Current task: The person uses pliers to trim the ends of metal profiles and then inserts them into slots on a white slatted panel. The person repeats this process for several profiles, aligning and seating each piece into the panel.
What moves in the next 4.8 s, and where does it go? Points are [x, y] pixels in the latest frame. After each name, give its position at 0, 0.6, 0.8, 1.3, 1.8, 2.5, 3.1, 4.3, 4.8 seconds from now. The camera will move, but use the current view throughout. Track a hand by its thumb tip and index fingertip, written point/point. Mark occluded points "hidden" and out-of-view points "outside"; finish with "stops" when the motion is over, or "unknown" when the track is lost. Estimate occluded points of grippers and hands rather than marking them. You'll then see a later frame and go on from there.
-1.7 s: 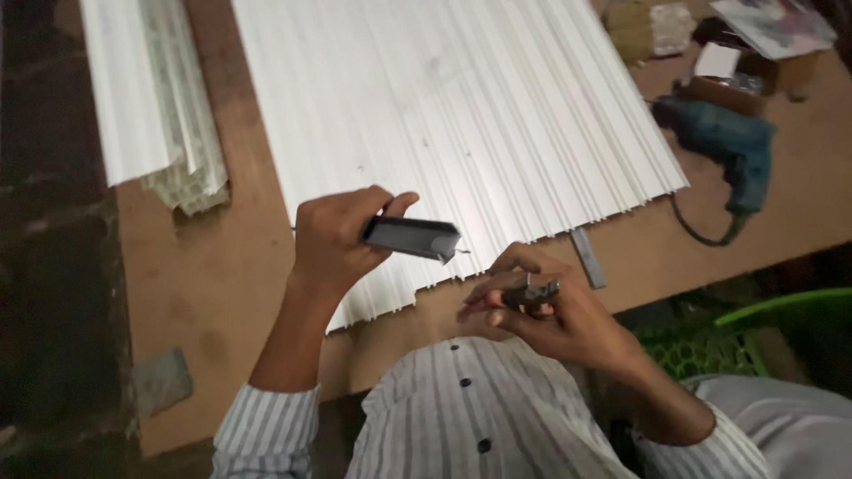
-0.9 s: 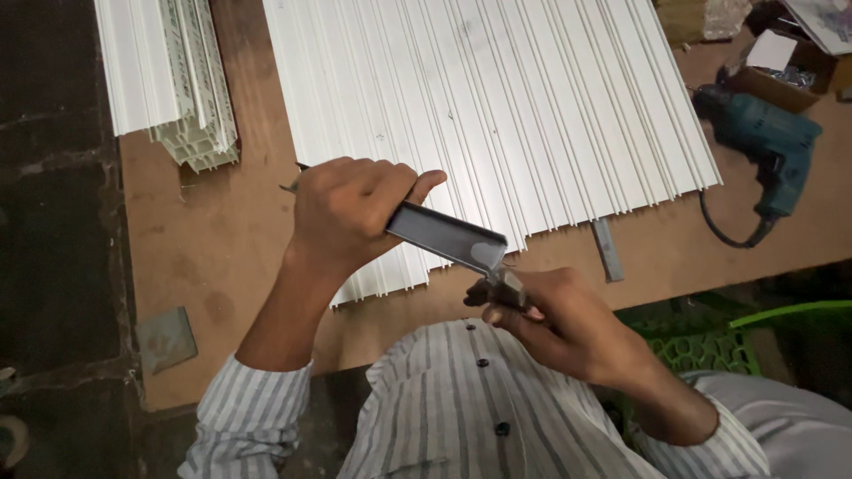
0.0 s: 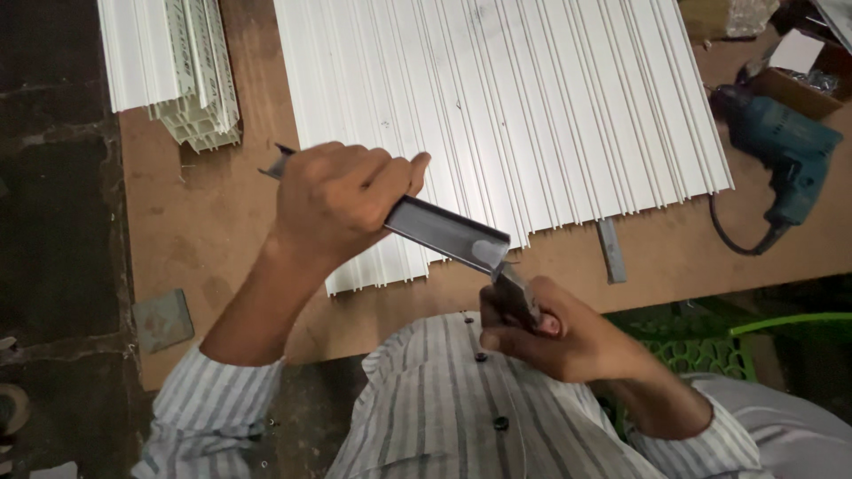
dark metal U-channel profile: [391, 210] [391, 194] [398, 193] [394, 187] [368, 195] [361, 192] [363, 196] [354, 205] [351, 205]
red-handled pliers: [522, 301] [553, 251] [572, 235] [526, 247] [512, 260] [501, 279] [515, 276] [507, 284] [507, 284]
left hand: [418, 157]/[376, 195] [387, 167]/[380, 187] [400, 180]/[392, 191] [400, 174]/[396, 180] [373, 176]/[367, 186] [377, 143]/[357, 184] [380, 146]/[355, 189] [364, 158]/[358, 175] [367, 157]/[346, 194]
right hand: [487, 342]/[511, 342] [542, 258]/[551, 259] [571, 223]/[581, 227] [487, 271]/[495, 251] [510, 267]/[492, 274] [500, 298]/[479, 288] [512, 297]/[493, 293] [503, 304]/[487, 299] [502, 302]/[491, 302]

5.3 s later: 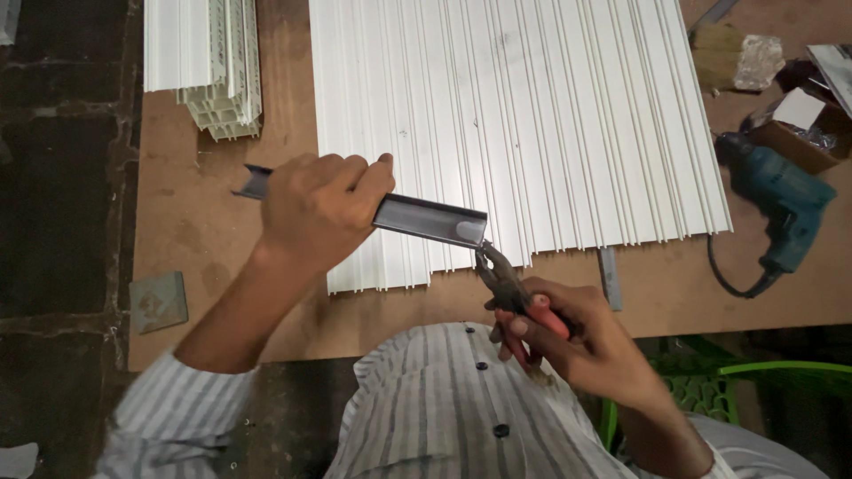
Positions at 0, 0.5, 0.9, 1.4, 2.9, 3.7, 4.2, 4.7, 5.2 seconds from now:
dark metal U-channel profile: [365, 206] [336, 203] [338, 205] [341, 204] [399, 156] [395, 166] [396, 172] [380, 170] [383, 183]
red-handled pliers: [514, 301] [506, 308] [510, 316] [519, 322] [691, 193] [522, 277] [557, 288] [551, 278] [568, 282]
left hand: [380, 163]/[368, 184] [355, 165]/[357, 164] [365, 159]/[349, 183] [373, 150]/[350, 189] [397, 181]/[391, 167] [410, 178]/[404, 167] [413, 184]/[411, 178] [387, 169]/[365, 169] [382, 168]/[369, 177]
right hand: [509, 320]/[500, 318] [507, 327]/[496, 326] [514, 353]/[502, 341] [497, 345]/[526, 362] [687, 166]/[695, 181] [516, 259]/[482, 272] [540, 297]/[508, 307] [531, 300]/[526, 293] [541, 299]/[544, 312]

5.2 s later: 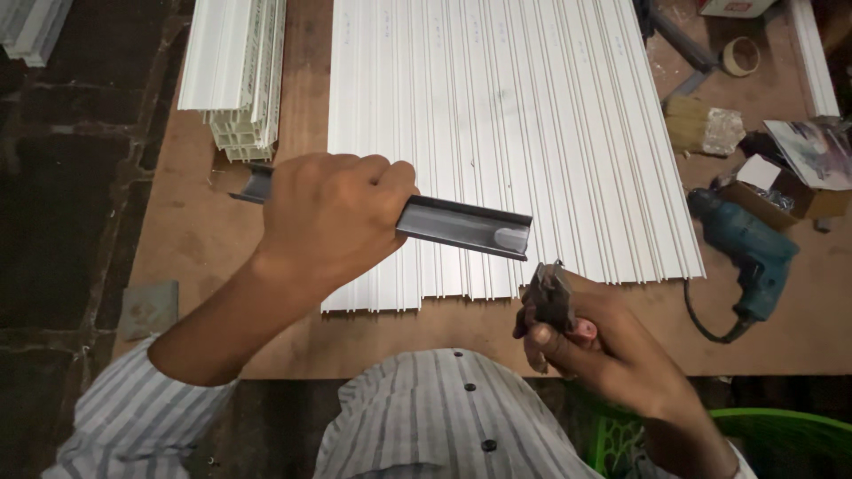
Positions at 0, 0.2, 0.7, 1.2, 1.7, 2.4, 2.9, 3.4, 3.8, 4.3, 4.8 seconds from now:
dark metal U-channel profile: [389, 210] [391, 215] [390, 218] [371, 220] [365, 222] [386, 228] [496, 254] [425, 215] [370, 195] [379, 217] [332, 258]
red-handled pliers: [551, 313] [554, 311] [554, 310] [549, 326] [544, 331] [554, 342] [558, 333] [560, 309] [554, 267] [722, 260] [504, 248]
left hand: [388, 198]/[377, 204] [381, 195]/[374, 209] [379, 186]/[370, 215] [375, 186]/[363, 222] [369, 180]/[357, 218] [390, 183]/[374, 217] [501, 253]/[478, 257] [432, 179]/[414, 206] [371, 171]/[364, 197] [392, 224]/[392, 217] [369, 275]/[353, 284]
right hand: [526, 326]/[529, 341] [532, 337]/[549, 351] [531, 337]/[574, 352] [530, 349]/[569, 359] [526, 365]/[539, 367] [553, 393]/[571, 368] [574, 358]/[534, 364] [533, 354]/[549, 343] [563, 279]/[574, 274] [653, 256]/[674, 272] [486, 247]/[502, 235]

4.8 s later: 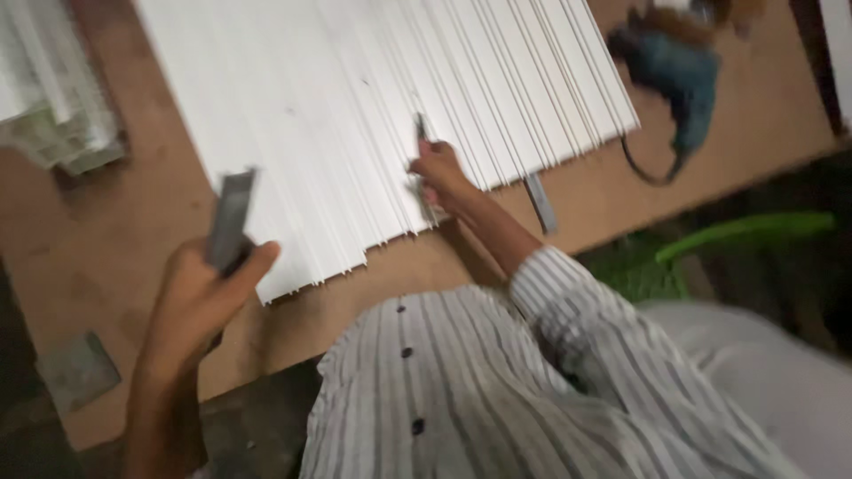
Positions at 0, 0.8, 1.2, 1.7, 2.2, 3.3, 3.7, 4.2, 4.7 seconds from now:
dark metal U-channel profile: [224, 250] [334, 241] [433, 225] [577, 248] [565, 239] [545, 223] [542, 207] [542, 209] [535, 190]
red-handled pliers: [426, 160] [363, 140] stops
left hand: [277, 252]/[265, 267] [356, 244]/[350, 235] [445, 238]/[438, 219] [353, 193]/[347, 164] [301, 219]/[301, 205] [299, 234]/[302, 223] [296, 232]/[299, 221] [288, 245]/[290, 234] [282, 247]/[285, 236]
right hand: [408, 165]/[423, 144] [425, 218]/[421, 186] [507, 232]/[500, 227] [625, 283]/[615, 278] [604, 271]/[597, 268] [569, 252]/[557, 241] [555, 231]/[543, 234] [571, 240]/[569, 237] [556, 200]/[548, 195]

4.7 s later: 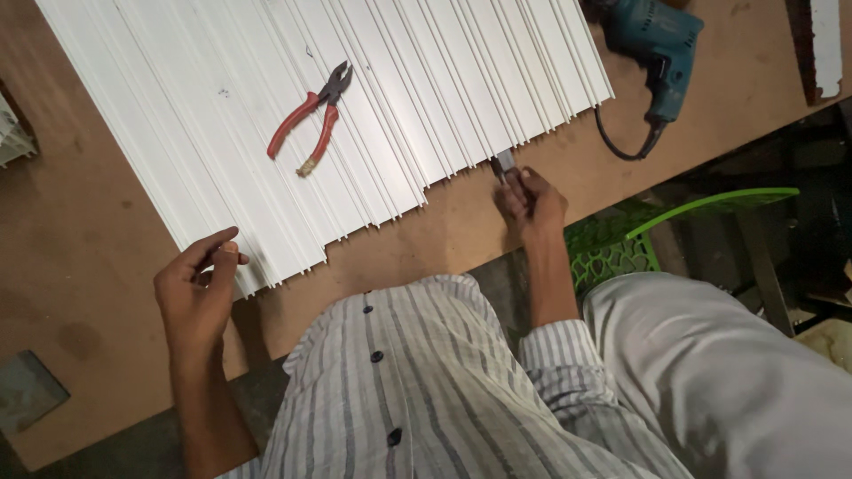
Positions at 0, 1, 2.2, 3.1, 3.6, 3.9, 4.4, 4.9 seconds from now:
narrow grey metal strip: hidden hidden [509, 183] [506, 193] [522, 196] [513, 195] [511, 187] [504, 180]
left hand: [231, 246]/[233, 232] [231, 244]/[233, 230] [214, 254]/[217, 241] [225, 260]/[228, 248] stops
right hand: [527, 173]/[520, 167] [506, 153]/[507, 155] [531, 172]/[544, 169] [528, 206]/[538, 209] [547, 217]/[558, 224] [537, 216]/[550, 218] [536, 204]/[543, 210] [524, 189]/[526, 199]

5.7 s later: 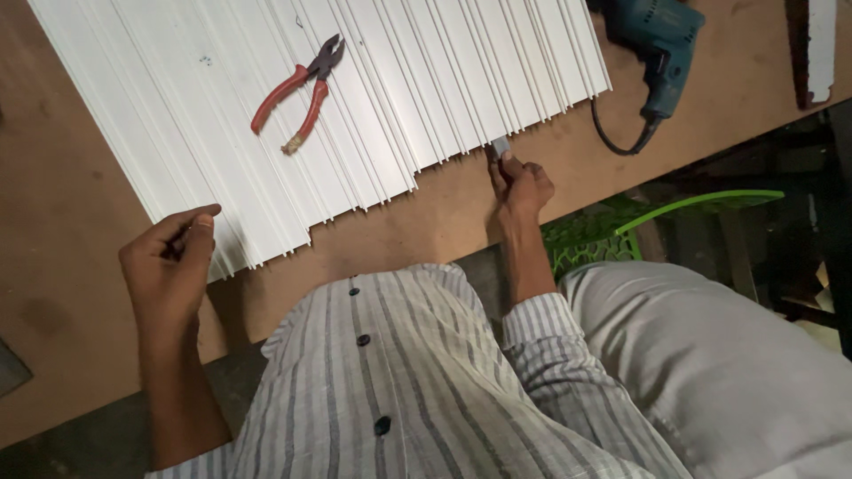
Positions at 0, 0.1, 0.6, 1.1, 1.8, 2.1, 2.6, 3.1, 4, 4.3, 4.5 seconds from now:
narrow grey metal strip: [501, 146] [500, 145] hidden hidden [512, 169] [546, 206] [479, 204] [402, 223] [453, 222] [465, 208] [455, 203]
left hand: [209, 219]/[214, 209] [208, 217]/[214, 208] [203, 220]/[207, 208] [200, 219]/[205, 210] [203, 232]/[207, 222] [208, 225]/[214, 215] [210, 227]/[215, 217] [206, 220]/[212, 210] [219, 228]/[223, 218] [361, 180]/[348, 150] [429, 169]/[424, 86]
right hand: [508, 152]/[518, 159] [507, 148]/[517, 162] [501, 134]/[509, 146] [498, 132]/[506, 142] [539, 197]/[541, 206] [565, 234]/[580, 242] [509, 224]/[525, 234] [435, 210]/[442, 206] [482, 228]/[494, 230] [496, 212]/[500, 208] [488, 201]/[490, 195]

